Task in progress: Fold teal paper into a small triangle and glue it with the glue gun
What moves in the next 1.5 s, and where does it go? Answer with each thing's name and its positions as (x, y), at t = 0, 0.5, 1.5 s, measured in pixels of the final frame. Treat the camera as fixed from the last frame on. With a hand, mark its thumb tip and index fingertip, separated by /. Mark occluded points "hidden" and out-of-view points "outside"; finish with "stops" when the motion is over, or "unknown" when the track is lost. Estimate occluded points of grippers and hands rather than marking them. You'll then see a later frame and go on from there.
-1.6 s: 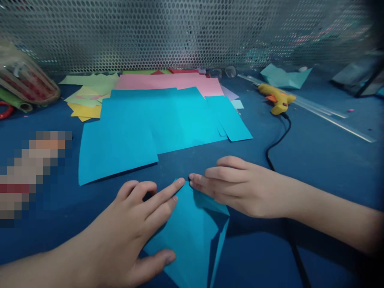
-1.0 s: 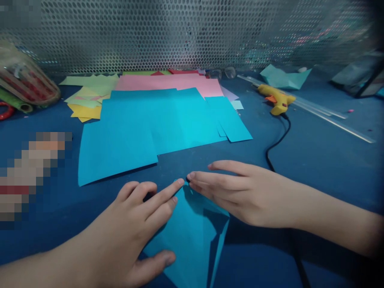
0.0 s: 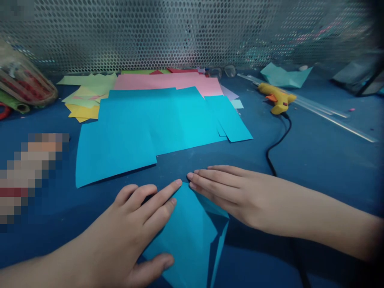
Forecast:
left hand: (163, 246)/(178, 206) (162, 244)/(177, 206) (176, 253)/(178, 209)
right hand: (218, 198)/(190, 188) (218, 202)/(192, 188) (228, 188)/(226, 199)

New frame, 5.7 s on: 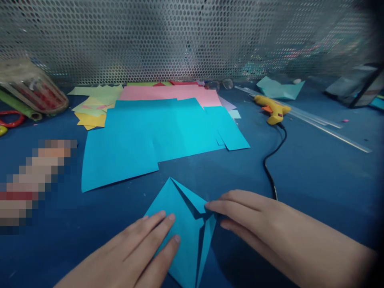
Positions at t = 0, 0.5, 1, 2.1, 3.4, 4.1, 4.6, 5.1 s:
left hand: (157, 269)/(179, 240) (167, 283)/(205, 264) (167, 279)/(193, 266) outside/(199, 262) outside/(195, 268) outside/(194, 271) (162, 255)/(172, 227) (134, 242)/(155, 231)
right hand: (227, 215)/(204, 213) (219, 213)/(217, 230) (213, 211)/(221, 224) (216, 214)/(222, 226) (212, 218)/(211, 214) (212, 217)/(227, 216) (215, 242)/(199, 225) (206, 255)/(206, 235)

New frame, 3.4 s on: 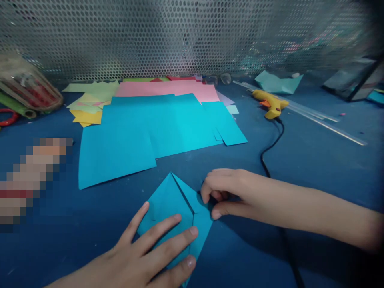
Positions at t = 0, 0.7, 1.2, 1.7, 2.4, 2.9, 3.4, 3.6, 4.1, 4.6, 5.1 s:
folded teal paper: (179, 219) (179, 223) (179, 225) (175, 224) (172, 211) (170, 197) (168, 193) (168, 194) (164, 192) (164, 192) (164, 196)
left hand: (171, 283)/(193, 260) (172, 286)/(192, 264) (159, 248)/(169, 222) (132, 237)/(152, 226) (141, 242)/(161, 221) (130, 225)/(145, 223) unknown
right hand: (209, 212)/(208, 207) (209, 211)/(224, 209) (212, 235)/(196, 219) (202, 247)/(203, 228) (201, 205)/(184, 194) (204, 198)/(186, 195) (204, 197)/(177, 186) (198, 198)/(178, 185) (193, 204)/(175, 191) (188, 222)/(169, 210) (194, 218)/(177, 211)

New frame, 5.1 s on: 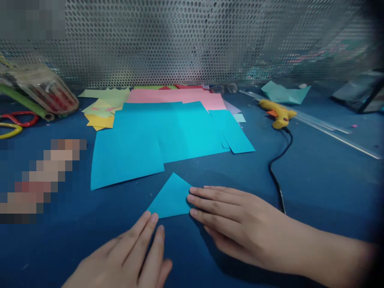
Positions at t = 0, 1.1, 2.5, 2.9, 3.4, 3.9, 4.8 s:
folded teal paper: (173, 200) (178, 205) (176, 192) (175, 193) (174, 191) (177, 195) (179, 188)
left hand: (154, 247)/(163, 228) (146, 225)/(166, 219) (140, 226)/(173, 215) (122, 240)/(153, 219) (147, 239)/(172, 216) (167, 224)/(184, 193) (151, 210)/(178, 196)
right hand: (204, 224)/(186, 215) (207, 200)/(199, 205) (204, 192)/(189, 192) (213, 195)/(191, 190) (203, 214)/(179, 208) (210, 209)/(185, 207) (210, 210)/(187, 200)

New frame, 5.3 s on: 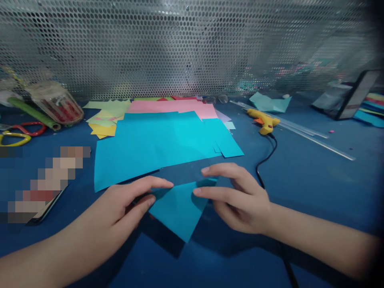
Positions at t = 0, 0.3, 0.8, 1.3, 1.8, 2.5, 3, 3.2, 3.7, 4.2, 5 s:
left hand: (152, 192)/(173, 182) (156, 201)/(169, 186) (167, 216)/(173, 220) (162, 222)/(166, 228) (167, 219)/(177, 208) (165, 227)/(169, 225) (158, 220)/(174, 213) (160, 215)/(174, 209) (155, 219)/(174, 213) (166, 211)/(174, 208) (152, 217)/(177, 211)
right hand: (218, 190)/(196, 197) (201, 191)/(185, 197) (195, 211)/(187, 199) (196, 214)/(192, 213) (190, 216)/(190, 213) (191, 211)/(191, 210) (186, 197)/(191, 203) (185, 198)/(191, 203) (184, 200)/(191, 205) (185, 197)/(193, 204) (191, 197)/(186, 202)

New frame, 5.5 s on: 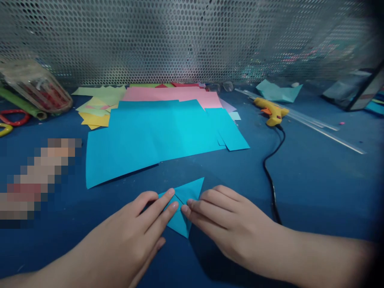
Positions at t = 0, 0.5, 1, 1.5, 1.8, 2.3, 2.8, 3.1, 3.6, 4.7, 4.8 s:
folded teal paper: (180, 206) (180, 206) (176, 206) (176, 206) (178, 206) (182, 210) (176, 216) (180, 211) stops
yellow hot glue gun: (272, 110) (272, 110) (272, 110) (272, 110) (272, 110) (280, 107) (274, 96) (270, 89) (223, 132) (201, 161) (201, 161)
left hand: (167, 229)/(182, 210) (169, 242)/(177, 220) (152, 246)/(169, 224) (154, 260)/(161, 229) (156, 249)/(170, 225) (157, 215)/(172, 196) (147, 202)/(161, 204) (149, 204)/(163, 209) (152, 202)/(162, 208) (153, 201)/(157, 210) (153, 201)/(157, 211)
right hand: (199, 218)/(186, 212) (200, 219)/(185, 213) (203, 217)/(185, 213) (209, 218)/(191, 216) (213, 195)/(191, 199) (268, 114)/(282, 120) unknown

